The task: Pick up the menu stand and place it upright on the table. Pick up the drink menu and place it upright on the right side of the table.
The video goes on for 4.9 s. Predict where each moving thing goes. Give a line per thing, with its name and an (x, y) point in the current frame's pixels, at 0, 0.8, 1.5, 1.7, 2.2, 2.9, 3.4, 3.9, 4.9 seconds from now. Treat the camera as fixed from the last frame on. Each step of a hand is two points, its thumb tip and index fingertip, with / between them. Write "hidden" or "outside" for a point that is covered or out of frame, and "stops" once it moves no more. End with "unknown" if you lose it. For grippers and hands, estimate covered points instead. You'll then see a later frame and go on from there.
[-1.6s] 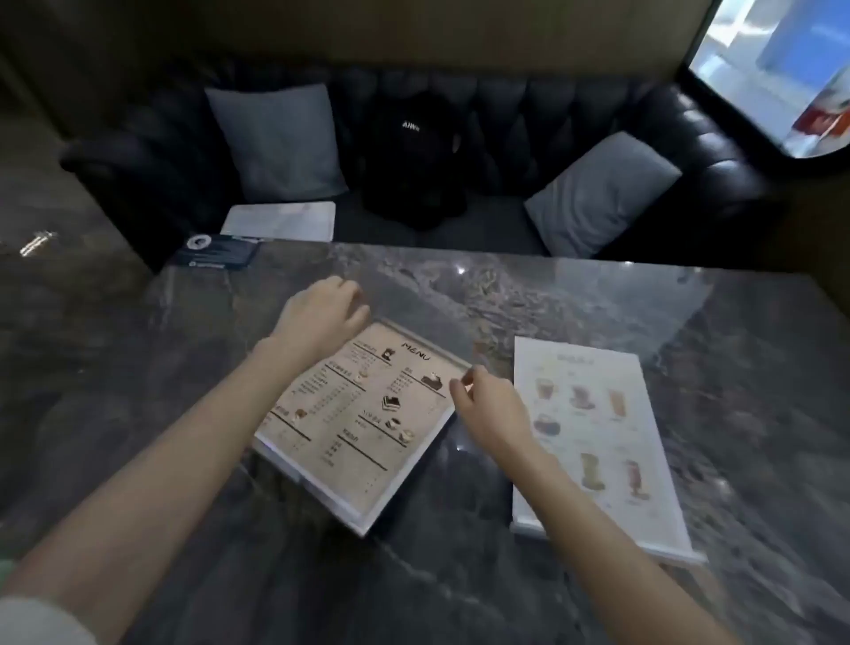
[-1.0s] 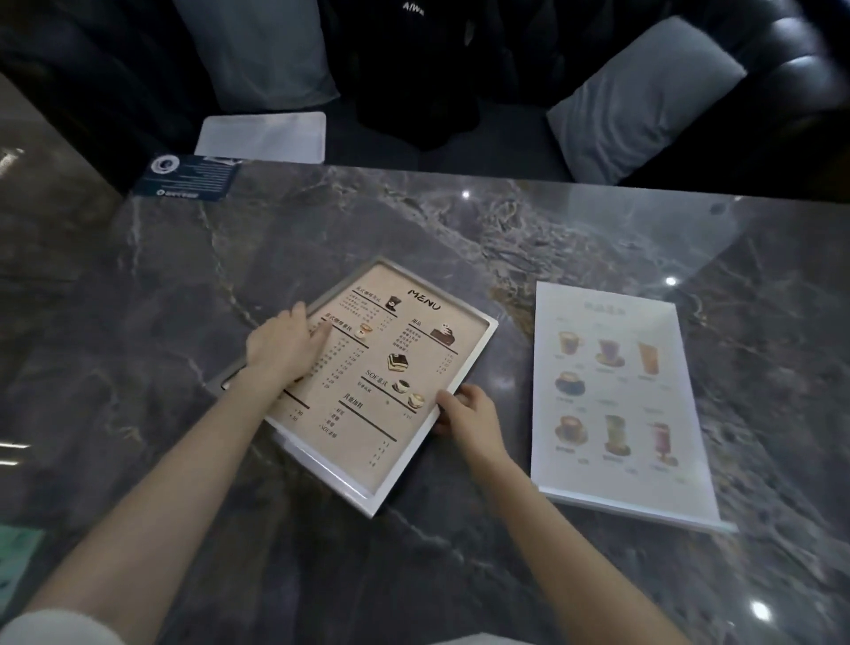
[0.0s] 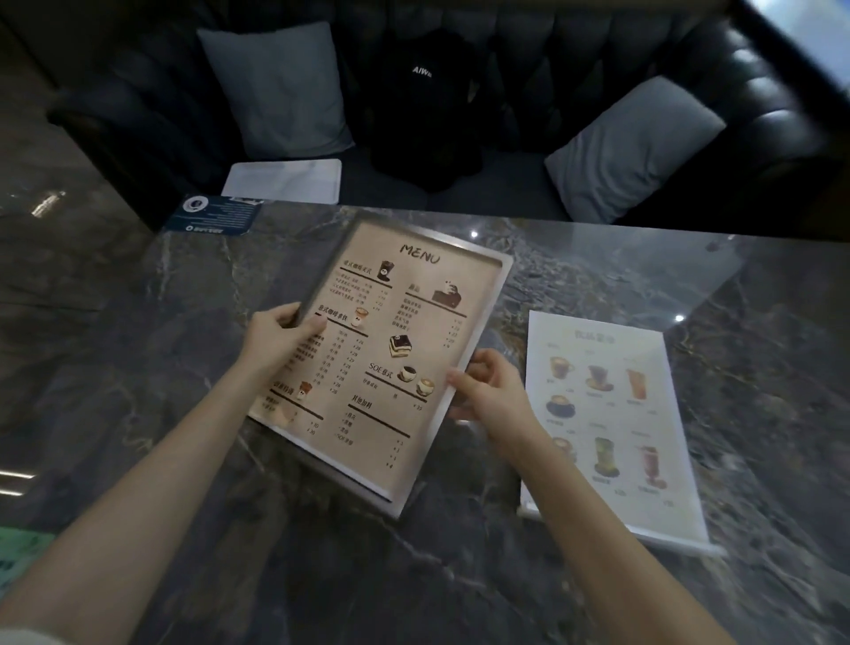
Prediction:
metal-framed brown menu stand: (379, 352) (400, 321) (379, 348) stops
white acrylic drink menu: (608, 426) (608, 426) (608, 426) (608, 426) (608, 426) (608, 426) (609, 426) (636, 363) (695, 408)
left hand: (329, 319)/(325, 310) (336, 309)/(333, 287) (322, 338)/(319, 327) (321, 336)/(316, 326) (360, 371)/(349, 384) (555, 460)/(524, 410) (557, 467)/(525, 439) (561, 408)/(535, 374) (612, 395)/(600, 379)
right hand: (447, 367)/(452, 358) (468, 372)/(472, 344) (448, 411)/(452, 381) (448, 411)/(448, 386) (471, 414)/(477, 407) (684, 499)/(690, 455) (668, 518)/(674, 495) (667, 478)/(677, 449) (712, 507)/(714, 504)

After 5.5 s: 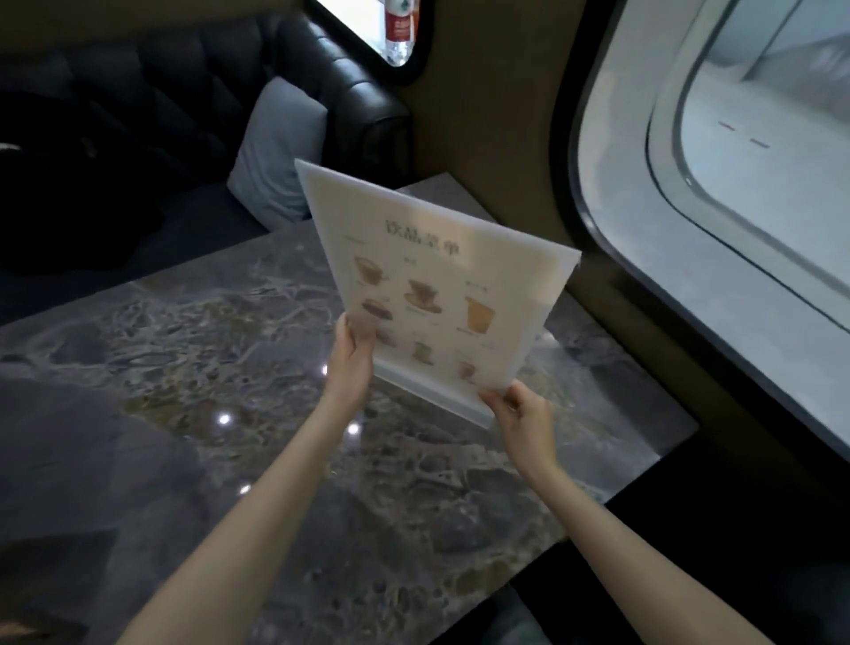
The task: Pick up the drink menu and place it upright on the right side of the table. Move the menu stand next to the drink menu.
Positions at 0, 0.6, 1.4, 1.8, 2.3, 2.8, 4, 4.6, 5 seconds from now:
white acrylic drink menu: (425, 309) (617, 249) (629, 255) (624, 259) (634, 266) stops
left hand: (371, 318)/(362, 303) (538, 279)/(543, 241) (559, 279)/(555, 250) (561, 282)/(555, 252) (530, 320)/(519, 307) (386, 354)/(379, 358) outside outside outside
right hand: (485, 390)/(481, 395) (634, 342)/(630, 342) (635, 348)/(642, 356) (632, 352)/(633, 365) (617, 370)/(621, 383) (418, 348)/(424, 334) outside outside outside

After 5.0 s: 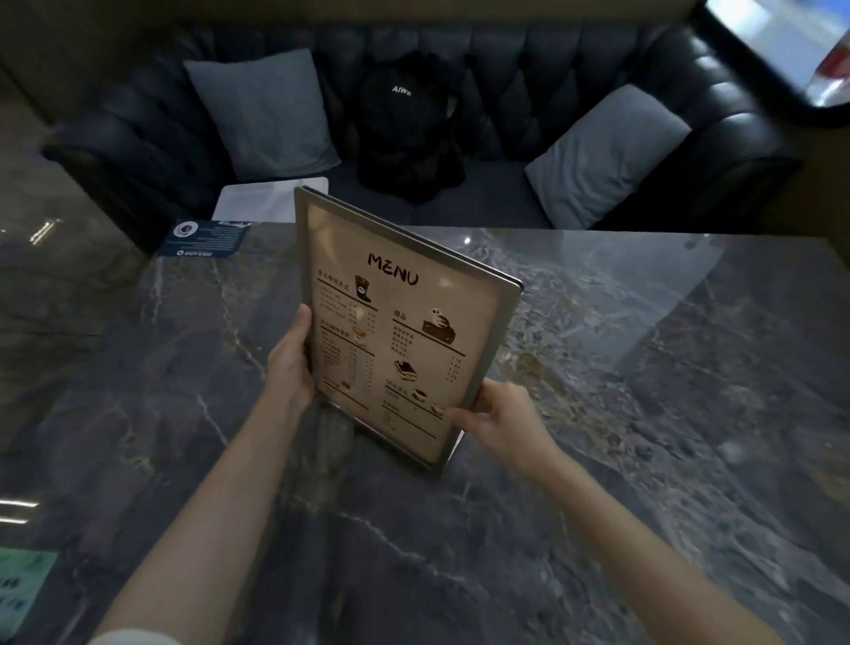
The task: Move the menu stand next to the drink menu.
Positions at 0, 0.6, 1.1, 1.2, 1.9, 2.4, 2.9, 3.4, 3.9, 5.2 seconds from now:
metal-framed brown menu stand: (389, 342) (630, 315) outside outside outside outside outside outside outside outside
left hand: (313, 306)/(335, 312) (538, 261)/(547, 278) (747, 256)/(745, 278) (776, 256)/(771, 276) outside outside outside outside outside outside
right hand: (449, 409)/(442, 383) (691, 404)/(682, 380) outside outside outside outside outside outside outside outside

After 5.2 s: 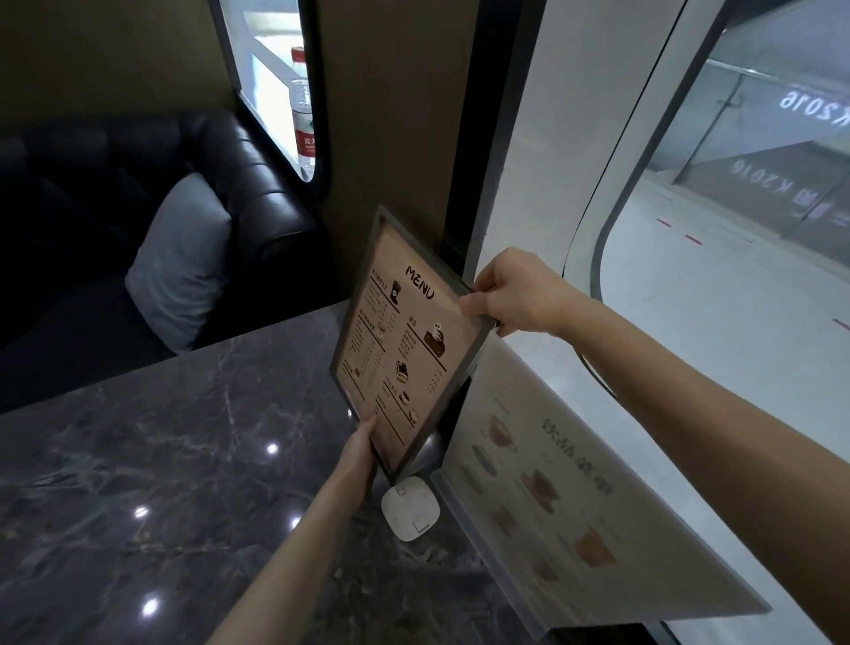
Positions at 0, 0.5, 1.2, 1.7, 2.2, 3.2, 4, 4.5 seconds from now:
white acrylic drink menu: (551, 495) (551, 495) (551, 495) (551, 495) (551, 496) (532, 489) (536, 494) (525, 558)
left hand: (374, 415)/(390, 418) (390, 410)/(399, 418) (392, 415)/(388, 418) (411, 455)/(412, 473) (486, 551)/(465, 498) (454, 555)/(439, 504) (456, 548)/(439, 501) (382, 484)/(375, 502)
right hand: (450, 297)/(465, 310) (461, 292)/(471, 301) (463, 290)/(469, 297) (512, 304)/(514, 323) (549, 378)/(562, 403) (560, 350)/(579, 387) (556, 353)/(560, 344) (458, 390)/(453, 386)

